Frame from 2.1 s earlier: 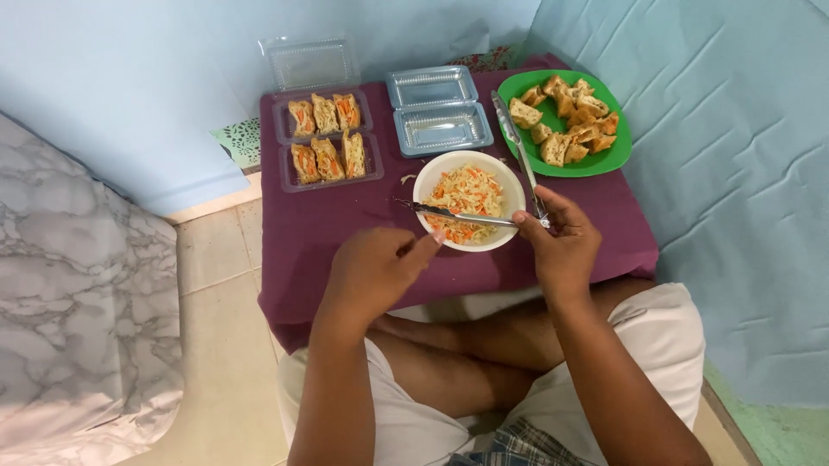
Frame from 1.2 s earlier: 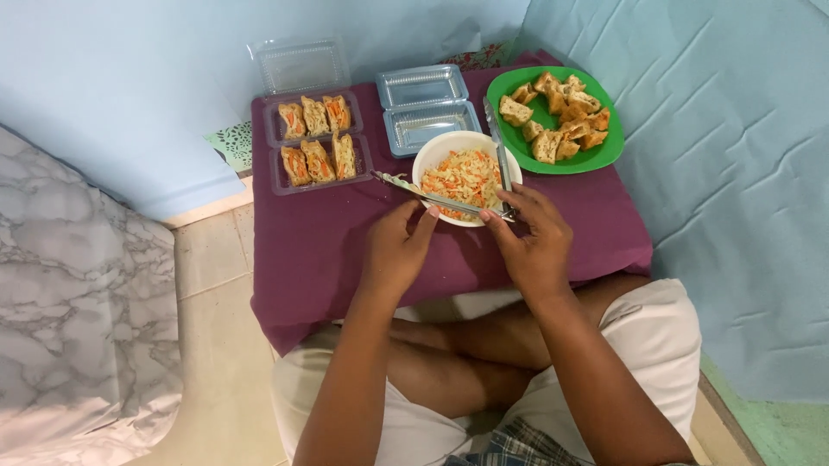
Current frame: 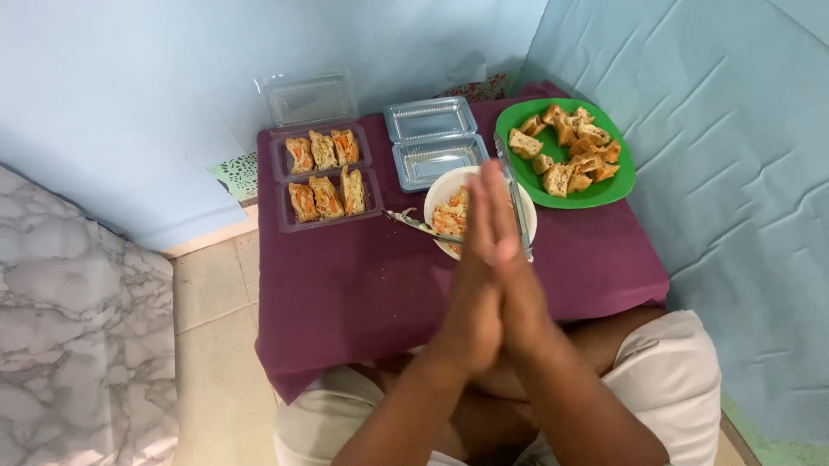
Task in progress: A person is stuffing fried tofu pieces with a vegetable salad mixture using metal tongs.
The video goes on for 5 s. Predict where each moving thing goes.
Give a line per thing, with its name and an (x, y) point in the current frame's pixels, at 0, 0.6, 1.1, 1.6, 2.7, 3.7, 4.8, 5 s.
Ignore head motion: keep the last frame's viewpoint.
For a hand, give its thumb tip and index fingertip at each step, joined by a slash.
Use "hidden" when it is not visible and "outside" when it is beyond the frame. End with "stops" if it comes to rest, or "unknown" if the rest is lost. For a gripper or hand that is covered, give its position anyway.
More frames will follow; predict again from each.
left hand: (472, 238)/(481, 175) (448, 232)/(454, 185) (540, 338)/(523, 205) (494, 273)/(505, 203) (468, 250)/(443, 219) (463, 250)/(436, 221) (469, 261)/(441, 224) (469, 267)/(437, 224)
right hand: (501, 249)/(493, 175) (466, 285)/(459, 197) (530, 240)/(524, 167) (479, 244)/(502, 171) (545, 225)/(541, 212) (551, 220)/(544, 211) (576, 243)/(553, 175) (575, 239)/(553, 175)

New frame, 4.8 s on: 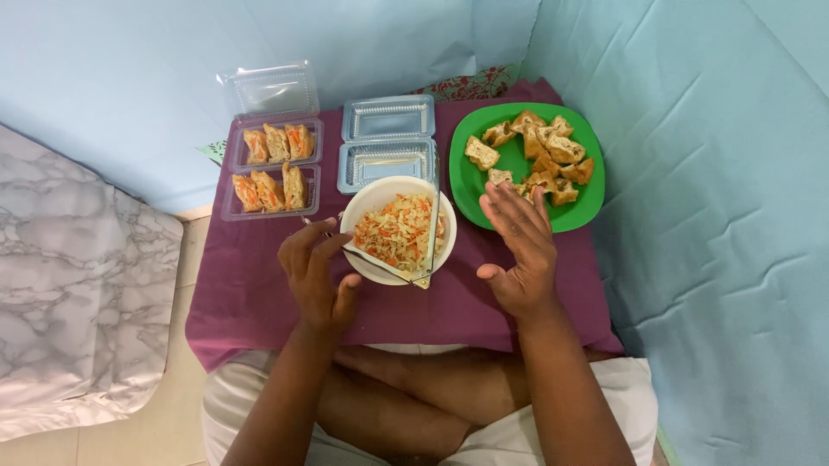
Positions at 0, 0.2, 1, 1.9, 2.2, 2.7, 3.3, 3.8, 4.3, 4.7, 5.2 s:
left hand: (360, 281)/(353, 235) (360, 287)/(352, 234) (375, 280)/(342, 215) (384, 280)/(348, 214) (383, 280)/(349, 216) (381, 280)/(348, 215) (377, 276)/(348, 215) (375, 278)/(351, 216) stops
right hand: (475, 280)/(480, 197) (476, 275)/(481, 196) (482, 263)/(483, 194) (485, 257)/(482, 192) (485, 253)/(482, 193) (483, 251)/(480, 192) (464, 237)/(466, 220) (466, 236)/(467, 224) (464, 249)/(462, 231) (465, 255)/(460, 237) (462, 259)/(458, 245)

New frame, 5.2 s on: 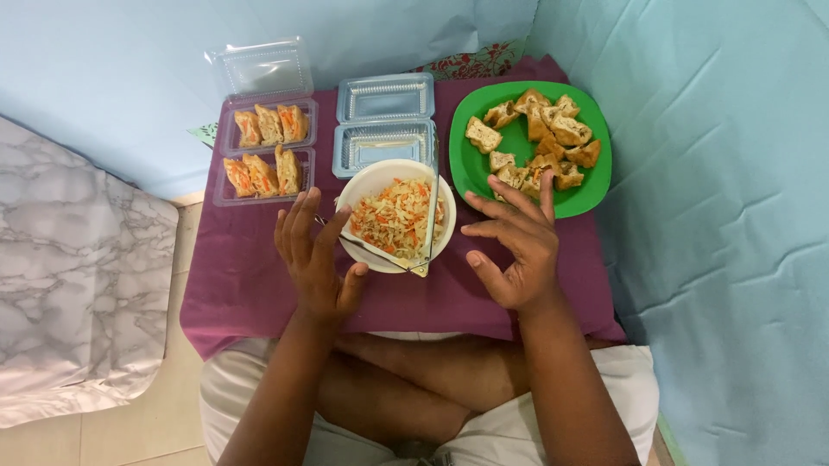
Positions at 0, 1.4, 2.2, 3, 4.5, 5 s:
left hand: (369, 270)/(351, 208) (356, 288)/(349, 210) (361, 283)/(332, 201) (368, 277)/(338, 201) (452, 328)/(447, 294) (542, 269)/(517, 201)
right hand: (464, 249)/(461, 234) (471, 272)/(460, 203) (475, 265)/(463, 203) (476, 260)/(464, 203) (563, 217)/(576, 178) (538, 212)/(543, 186)

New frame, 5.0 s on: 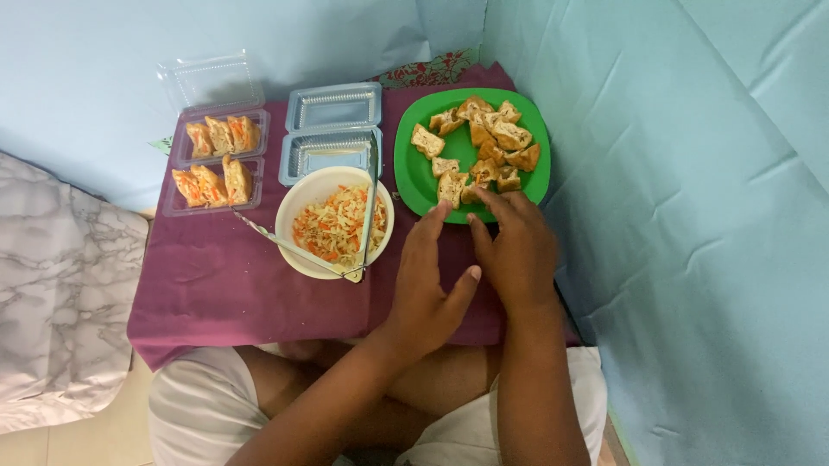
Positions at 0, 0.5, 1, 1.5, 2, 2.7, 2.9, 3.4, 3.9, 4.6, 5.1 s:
fried tofu piece: (473, 193) (473, 193) (473, 193) (473, 193) (473, 193) (473, 193) (473, 193) (473, 193) (465, 200) (447, 201) (444, 199)
left hand: (472, 266)/(444, 202) (459, 227)/(438, 159) (458, 221)/(444, 165) (461, 221)/(444, 169) (454, 222)/(447, 168) (453, 221)/(452, 168) (452, 222)/(453, 171) (457, 223)/(453, 185) (471, 225)/(455, 200) (450, 215)/(442, 195) (446, 212)/(436, 191)
right hand: (475, 213)/(478, 188) (472, 213)/(472, 199) (480, 214)/(482, 206) (478, 212)/(486, 194) (472, 215)/(467, 211) (477, 216)/(480, 188) (477, 215)/(477, 193) (479, 214)/(476, 206) (473, 209)/(472, 210) (488, 212)/(481, 195) (479, 206)/(476, 191)

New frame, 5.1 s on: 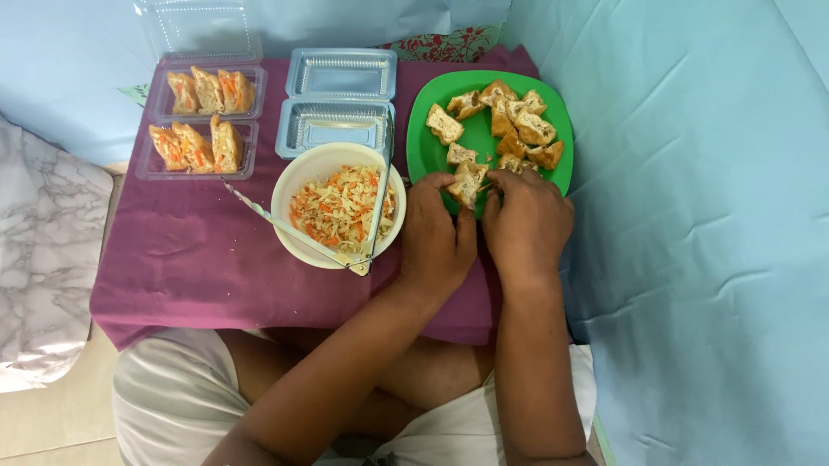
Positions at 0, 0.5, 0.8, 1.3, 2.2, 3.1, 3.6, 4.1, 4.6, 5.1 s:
fried tofu piece: (464, 189) (463, 190) (464, 189) (464, 189) (473, 191) (476, 191) (476, 195) (481, 198) (480, 199) (486, 194)
left hand: (463, 204)/(455, 179) (466, 198)/(454, 177) (466, 199)/(454, 179) (468, 200)/(455, 176) (470, 201)/(464, 176) (471, 202)/(466, 174) (470, 204)/(471, 177) stops
right hand: (494, 198)/(493, 182) (495, 193)/(488, 187) (497, 202)/(486, 200) (497, 211)/(491, 208) (490, 193)/(488, 194) (498, 208)/(491, 198) (498, 210)/(493, 203) (509, 204)/(505, 202) (503, 210)/(491, 204) (558, 205)/(543, 177)

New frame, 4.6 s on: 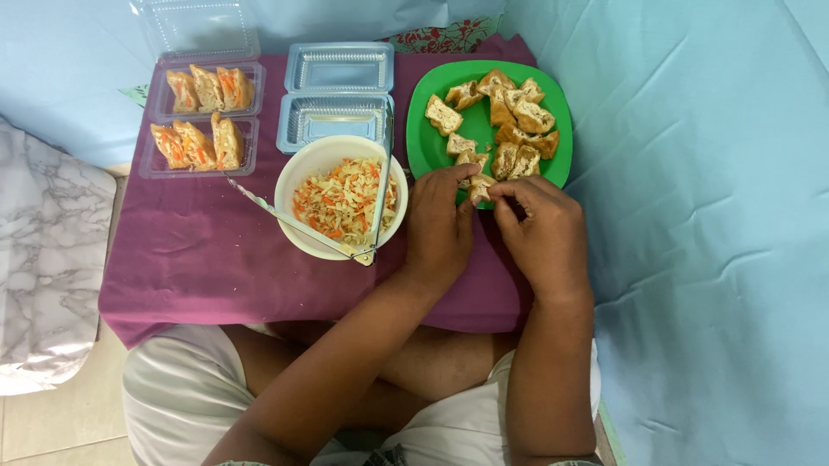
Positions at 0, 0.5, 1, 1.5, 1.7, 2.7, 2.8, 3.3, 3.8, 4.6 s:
fried tofu piece: (481, 188) (486, 183) (493, 197) (389, 293) (318, 288) (225, 316) (218, 317) (194, 318) (205, 299) (229, 215)
left hand: (473, 194)/(479, 168) (476, 191)/(475, 165) (488, 209)/(480, 180) (389, 316)/(362, 277) (324, 312)/(294, 272) (236, 340)/(201, 306) (226, 344)/(193, 308) (203, 345)/(171, 310) (215, 324)/(184, 291) (238, 235)/(210, 207)
right hand: (504, 198)/(492, 193) (559, 192)/(543, 164) (550, 184)/(536, 159) (445, 235)/(441, 212) (364, 272)/(351, 237) (273, 340)/(257, 304) (269, 339)/(250, 304) (261, 328)/(244, 293) (274, 300)/(259, 257) (330, 265)/(316, 209)

